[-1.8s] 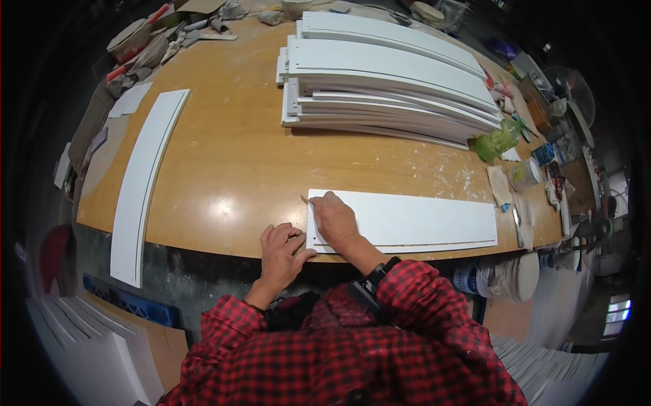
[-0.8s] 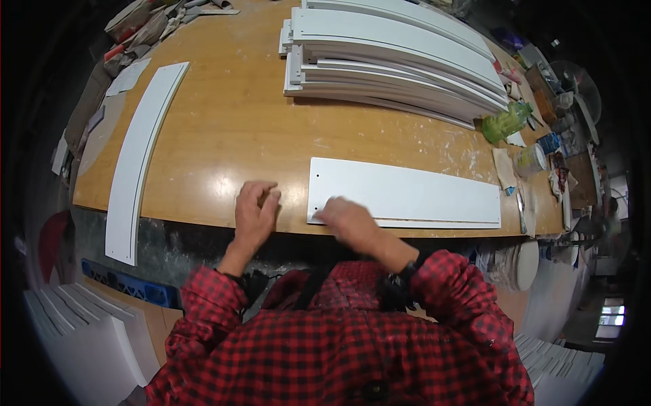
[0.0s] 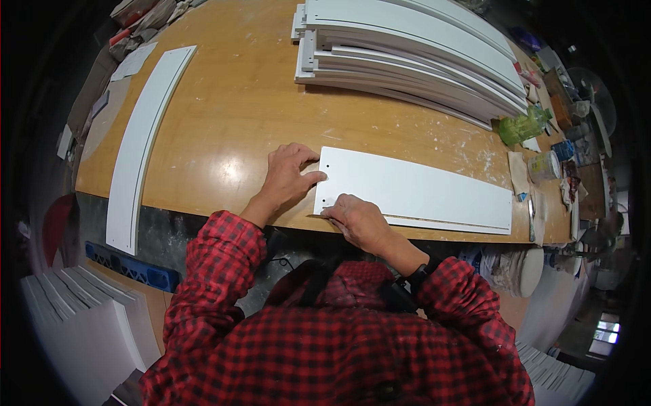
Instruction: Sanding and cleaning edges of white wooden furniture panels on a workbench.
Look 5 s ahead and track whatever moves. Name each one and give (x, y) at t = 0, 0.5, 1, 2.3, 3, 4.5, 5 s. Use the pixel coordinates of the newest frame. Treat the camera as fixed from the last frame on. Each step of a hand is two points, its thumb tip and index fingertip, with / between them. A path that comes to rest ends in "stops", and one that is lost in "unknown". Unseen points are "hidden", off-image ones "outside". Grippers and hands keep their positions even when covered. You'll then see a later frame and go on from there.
thin metal scraper blade: (324, 214) (319, 199) (312, 200) (521, 208) hidden (517, 202) (517, 202)
folded beige square cloth: (519, 173) (519, 173) (519, 173) (519, 173) (513, 167) (459, 210) (357, 131)
left hand: (319, 175)/(315, 160) (322, 173)/(316, 158) (323, 172)/(318, 158) (288, 164)/(287, 156) (311, 172)/(298, 152) (318, 156)/(307, 144) (267, 151)/(280, 148)
right hand: (335, 217)/(329, 210) (334, 206)/(331, 200) (329, 209)/(326, 202) (512, 211)/(513, 210) (494, 167)/(503, 163) (440, 237)/(443, 211) (362, 142)/(349, 151)

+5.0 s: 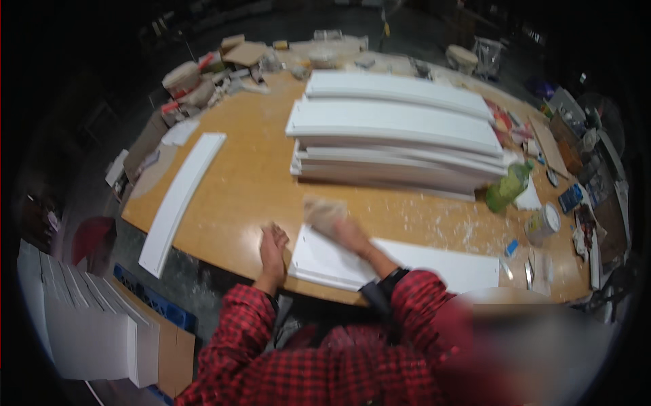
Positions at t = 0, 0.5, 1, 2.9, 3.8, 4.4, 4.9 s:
white wooden panel with groove and holes: (397, 268) (402, 272) (397, 268) (450, 218) (450, 285) stops
folded beige square cloth: (325, 215) (410, 247) (334, 264) (485, 237) stops
gray and blue sanding stick: (529, 272) (529, 272) (529, 272) (527, 284) (489, 328) (493, 328) (488, 330)
left hand: (265, 226)/(277, 225) (367, 265)/(365, 244) (288, 222)/(295, 218) (402, 178)/(396, 169) (442, 265)/(446, 257) stops
right hand: (328, 224)/(324, 231) (411, 253)/(402, 245) (326, 292)/(311, 270) (519, 293)/(523, 282) (474, 338)/(485, 326) (481, 341)/(490, 328) (473, 343)/(482, 331)

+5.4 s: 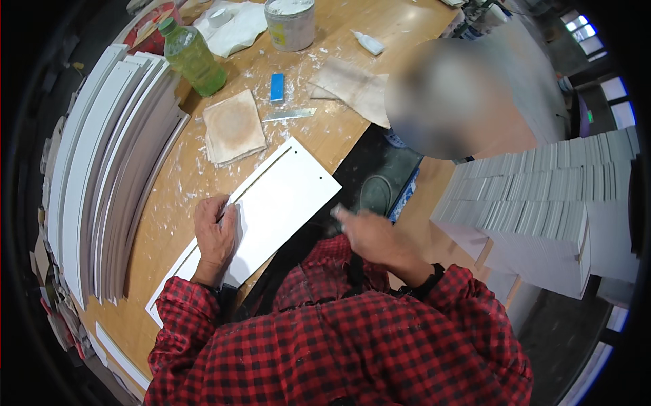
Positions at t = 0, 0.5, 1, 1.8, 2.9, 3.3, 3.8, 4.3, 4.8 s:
gray and blue sanding stick: (339, 213) (338, 234) (346, 190) (343, 192) (356, 185) (349, 214) (342, 185) (323, 188) (367, 159)
right hand: (346, 229)/(339, 211) (344, 244)/(335, 231) (350, 206)/(350, 181) (357, 208)/(350, 192) (367, 203)/(360, 181) (365, 228)/(351, 208) (356, 197)/(349, 177) (346, 195)/(325, 183) (363, 176)/(364, 157)

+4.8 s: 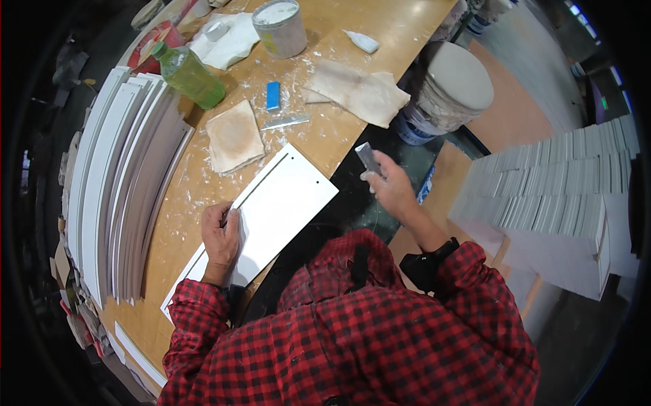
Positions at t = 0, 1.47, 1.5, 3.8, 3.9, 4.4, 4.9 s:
white wooden panel with groove and holes: (253, 224) (237, 261) (233, 263) (244, 255) (244, 254) (242, 256) (242, 260)
thin metal scraper blade: (285, 122) (285, 135) (285, 139) (333, 198) (326, 206) (309, 208) (312, 211)
gray and blue sanding stick: (369, 160) (327, 84) stops
left hand: (233, 212)/(229, 205) (272, 285)/(241, 251) (268, 284)/(242, 250) (266, 295)/(240, 250) (265, 288)/(240, 248) (266, 284)/(239, 246) unknown
right hand: (364, 178)/(366, 158) (306, 130)/(302, 126) (307, 132)/(303, 128) (357, 200)/(351, 189) (345, 204)/(338, 194) (328, 203)/(320, 198) (335, 209)/(328, 203)

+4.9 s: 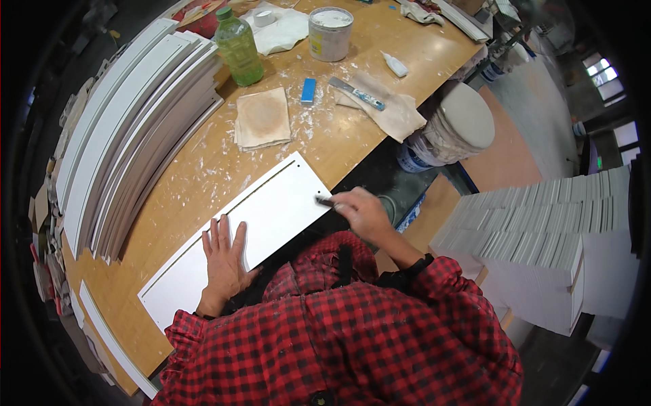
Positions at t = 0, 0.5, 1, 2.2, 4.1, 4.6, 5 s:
white wooden panel with groove and holes: (240, 238) (239, 242) (207, 240) (207, 249) hidden (211, 245) (210, 245)
thin metal scraper blade: (325, 201) (360, 177) (320, 170) (269, 184) (283, 218) (276, 192) hidden
right hand: (343, 205)/(338, 199) (366, 187)/(359, 179) (332, 174)/(326, 164) (282, 177)/(274, 178) (303, 209)/(293, 210) (294, 188)/(287, 181) (321, 240)/(315, 243)

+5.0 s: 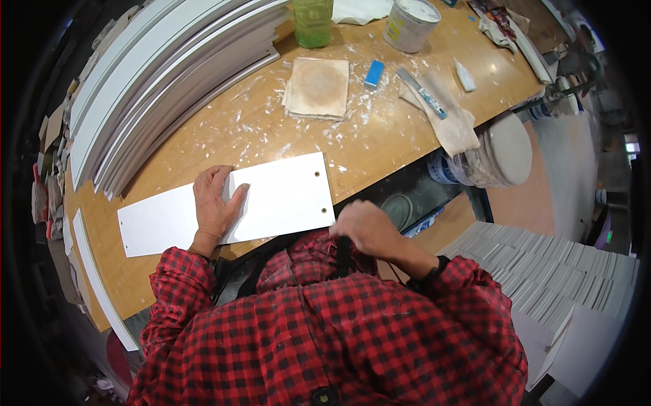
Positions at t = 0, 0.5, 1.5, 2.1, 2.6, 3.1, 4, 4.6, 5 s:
gray and blue sanding stick: (422, 93) (422, 93) (422, 93) (397, 92) (349, 130) (341, 146) (327, 160) (331, 165) (326, 167)
right hand: (345, 231)/(338, 232) (339, 231)/(334, 230) (375, 103)/(374, 93) (391, 97)/(389, 81) (339, 136)/(342, 136) (347, 154)/(338, 139) (344, 174)/(329, 155) (351, 178)/(332, 162) (344, 181)/(330, 159)

